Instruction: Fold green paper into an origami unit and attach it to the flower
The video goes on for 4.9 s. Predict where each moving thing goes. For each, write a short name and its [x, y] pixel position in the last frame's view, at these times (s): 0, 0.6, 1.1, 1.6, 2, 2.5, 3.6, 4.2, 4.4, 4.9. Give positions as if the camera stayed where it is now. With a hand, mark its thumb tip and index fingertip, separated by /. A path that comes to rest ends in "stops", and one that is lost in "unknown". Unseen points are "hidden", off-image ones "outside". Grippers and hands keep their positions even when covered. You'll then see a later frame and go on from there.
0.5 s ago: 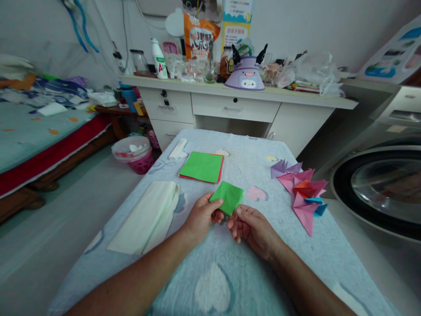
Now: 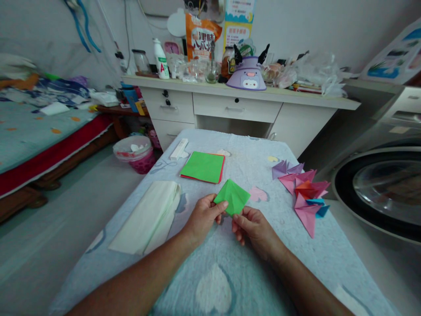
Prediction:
folded green origami paper: [232, 197] [236, 199] [240, 198] [234, 199] [236, 198] [234, 199] [237, 206] [236, 205] [237, 203] [233, 199]
left hand: [228, 203]/[224, 207] [234, 208]/[229, 211] [215, 190]/[221, 198] [234, 207]/[231, 219] [242, 217]/[239, 219] [240, 218]/[238, 223] [240, 224]/[237, 229] [240, 224]/[238, 226] [237, 214]/[239, 207] [232, 206]/[231, 200]
right hand: [232, 214]/[234, 223] [232, 217]/[233, 227] [234, 215]/[236, 226] [231, 219]/[230, 225] [236, 213]/[235, 214] [248, 202]/[250, 212] [246, 206]/[247, 210] [246, 208]/[244, 205] [242, 209]/[242, 210] [245, 207]/[243, 204]

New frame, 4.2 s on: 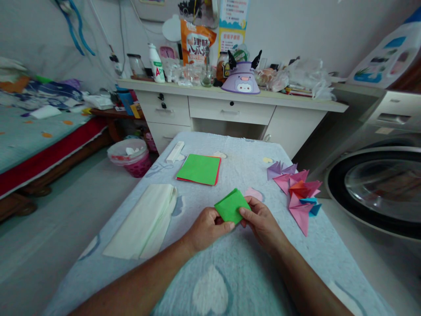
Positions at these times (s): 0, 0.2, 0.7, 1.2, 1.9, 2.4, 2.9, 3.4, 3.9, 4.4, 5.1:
left hand: [236, 225]/[234, 227] [233, 215]/[235, 208] [228, 207]/[227, 202] [229, 213]/[218, 186] [225, 215]/[218, 199] [222, 213]/[222, 211] [224, 216]/[229, 207] [223, 215]/[227, 204] [223, 216]/[230, 212] [229, 221]/[233, 214] [228, 220]/[233, 213]
right hand: [242, 209]/[239, 206] [237, 210]/[238, 211] [241, 208]/[239, 205] [242, 206]/[243, 201] [239, 209]/[241, 200] [239, 210]/[240, 210] [241, 209]/[242, 203] [241, 207]/[242, 200] [240, 211]/[238, 199] [241, 210]/[235, 198] [238, 212]/[236, 205]

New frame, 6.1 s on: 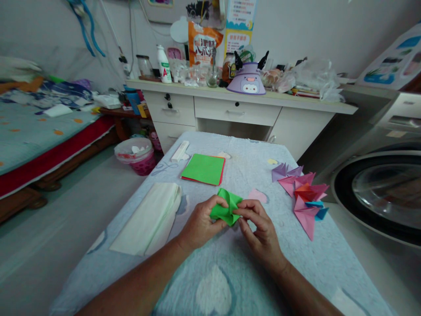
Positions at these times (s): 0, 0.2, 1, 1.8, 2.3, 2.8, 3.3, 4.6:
left hand: [228, 221]/[226, 210] [228, 220]/[229, 210] [229, 222]/[229, 208] [230, 220]/[229, 206] [229, 220]/[229, 206] [227, 218]/[228, 205] [227, 216]/[228, 205] [237, 223]/[237, 221]
right hand: [241, 220]/[232, 213] [241, 221]/[232, 216] [242, 219]/[234, 210] [239, 219]/[237, 215] [239, 221]/[234, 220] [238, 219]/[236, 220] [238, 218]/[239, 210] [238, 215]/[239, 221]

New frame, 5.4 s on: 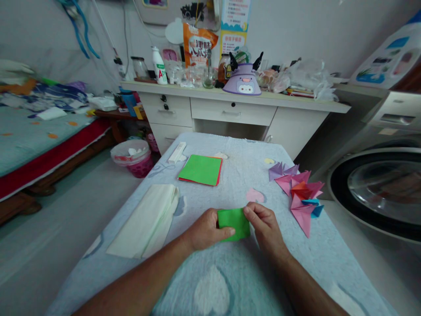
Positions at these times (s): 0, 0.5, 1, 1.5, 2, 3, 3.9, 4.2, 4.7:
folded green origami paper: [234, 223] [235, 216] [234, 220] [233, 216] [234, 212] [229, 206] stops
left hand: [237, 233]/[232, 233] [235, 222]/[233, 207] [229, 218]/[230, 203] [228, 222]/[229, 199] [224, 214]/[226, 198] [225, 207]/[225, 212] [223, 206]/[224, 201] [220, 204]/[216, 196] [222, 205]/[219, 200]
right hand: [244, 208]/[247, 222] [250, 203]/[246, 213] [242, 214]/[239, 212] [242, 212]/[239, 211] [245, 208]/[241, 206] [241, 210]/[240, 203] [243, 211]/[239, 204] [239, 216]/[237, 214] [241, 214]/[238, 197]

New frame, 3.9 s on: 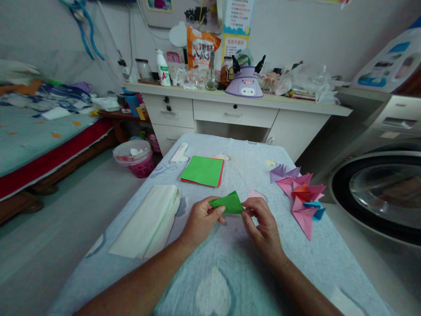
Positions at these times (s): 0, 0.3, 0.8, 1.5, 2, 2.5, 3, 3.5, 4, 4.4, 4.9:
left hand: [225, 207]/[226, 203] [222, 205]/[218, 198] [224, 206]/[221, 201] [223, 207]/[222, 206] [224, 207]/[221, 209] [225, 208]/[220, 210] [224, 207]/[220, 209] [222, 205]/[218, 207] [223, 206]/[220, 208] [226, 209]/[223, 208] [229, 209]/[225, 209]
right hand: [245, 213]/[241, 206] [241, 218]/[239, 216] [243, 216]/[241, 199] [244, 216]/[243, 210] [246, 215]/[244, 203] [247, 216]/[244, 204] [248, 216]/[245, 209] [247, 218]/[242, 205] [247, 217]/[245, 206] [246, 213]/[246, 204] [248, 212]/[250, 206]

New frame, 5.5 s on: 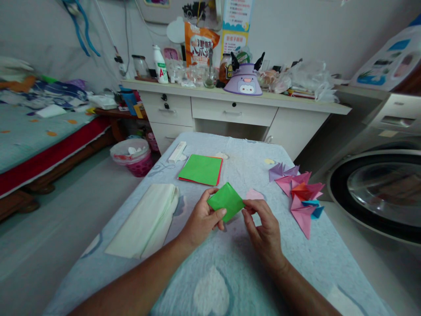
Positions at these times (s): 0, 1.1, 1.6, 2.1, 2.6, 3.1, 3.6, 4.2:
left hand: [228, 209]/[220, 193] [225, 209]/[224, 198] [223, 211]/[221, 201] [223, 214]/[224, 202] [226, 212]/[225, 206] [227, 215]/[227, 212] [224, 218]/[229, 216] [219, 221]/[228, 219]
right hand: [247, 212]/[242, 204] [244, 211]/[246, 208] [245, 208]/[244, 210] [245, 208]/[245, 208] [247, 208]/[250, 200] [246, 208]/[247, 201] [245, 212]/[244, 203] [242, 218]/[234, 207]

